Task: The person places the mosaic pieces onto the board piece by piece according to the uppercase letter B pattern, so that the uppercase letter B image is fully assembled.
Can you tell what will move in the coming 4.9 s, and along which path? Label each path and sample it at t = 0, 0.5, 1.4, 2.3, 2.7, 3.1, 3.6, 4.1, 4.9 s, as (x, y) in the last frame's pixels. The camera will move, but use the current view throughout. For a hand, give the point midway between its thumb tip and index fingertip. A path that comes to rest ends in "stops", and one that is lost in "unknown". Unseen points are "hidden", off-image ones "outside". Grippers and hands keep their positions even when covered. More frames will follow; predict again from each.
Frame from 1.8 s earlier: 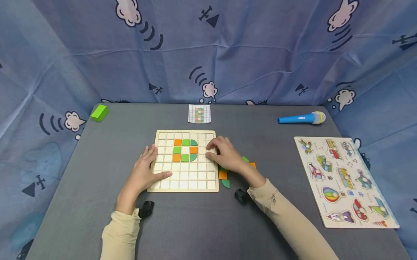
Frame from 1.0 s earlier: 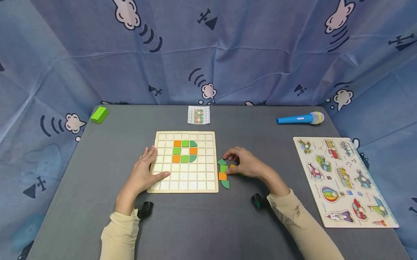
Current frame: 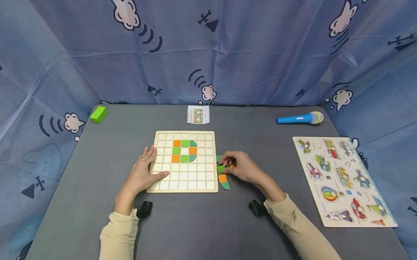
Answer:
green square tile: (221, 169) (209, 164) (174, 167) stops
orange square tile: (232, 167) (232, 167) (232, 167) (232, 167) (232, 167) (234, 169) (222, 167) (198, 169) (184, 167)
right hand: (228, 168) (216, 163) (183, 165) (209, 165) (223, 169) (238, 168) (229, 167) (205, 170) (191, 170)

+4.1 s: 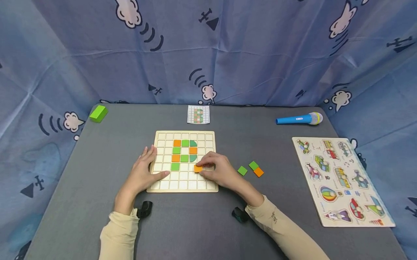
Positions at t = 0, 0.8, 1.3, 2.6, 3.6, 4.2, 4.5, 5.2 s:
orange square tile: (198, 169) (184, 167) stops
teal quarter-circle tile: (225, 161) (225, 161) (225, 161) (225, 161) (224, 163) (203, 164) (196, 166) (192, 167)
green square tile: (253, 165) (253, 165) (253, 165) (250, 167) hidden (236, 167) stops
right hand: (205, 170) (191, 169) (193, 172) (243, 168) (228, 163) (208, 163) (203, 166) (198, 166)

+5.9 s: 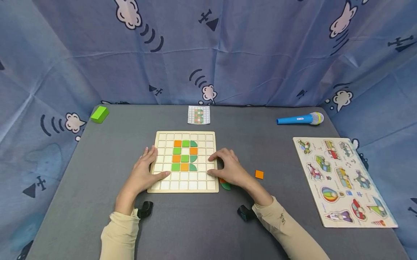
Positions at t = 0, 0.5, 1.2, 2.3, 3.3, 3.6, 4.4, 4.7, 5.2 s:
green square tile: (237, 167) (237, 167) (234, 165) (193, 175) stops
orange square tile: (259, 175) (259, 175) (259, 175) (259, 175) (259, 175) (259, 175) (260, 174) (254, 171) (238, 170)
right hand: (215, 166) (241, 171) (239, 165) (201, 172) (220, 175) (230, 177) (262, 174) (259, 171) (243, 171)

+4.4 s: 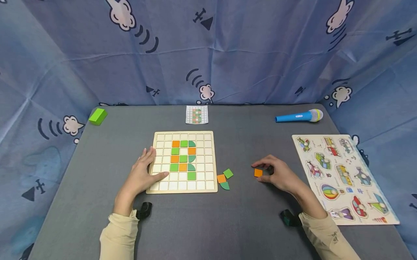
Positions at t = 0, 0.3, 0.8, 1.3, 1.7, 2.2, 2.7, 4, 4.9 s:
orange square tile: (258, 173) (253, 170) (236, 170) (213, 162) (190, 168) (178, 174) (173, 176) stops
right hand: (260, 172) (258, 170) (241, 170) (217, 161) (196, 165) (185, 173) (180, 175) (213, 175) (235, 180)

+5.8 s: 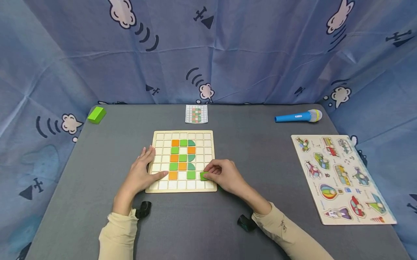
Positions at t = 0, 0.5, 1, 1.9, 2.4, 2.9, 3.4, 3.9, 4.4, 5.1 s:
green square tile: (204, 176) (180, 180) (171, 185) stops
orange square tile: (220, 178) (220, 178) (220, 178) (220, 178) (220, 178) (220, 178) (211, 172) (187, 181) (181, 185) (182, 184)
right hand: (211, 175) (189, 179) (180, 183) (183, 184) (217, 176) (227, 178) (218, 172) (196, 179) (190, 183) (214, 184)

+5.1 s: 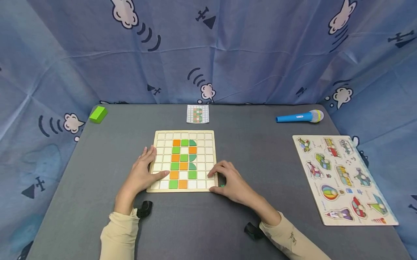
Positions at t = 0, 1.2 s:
right hand: (216, 184) (229, 184)

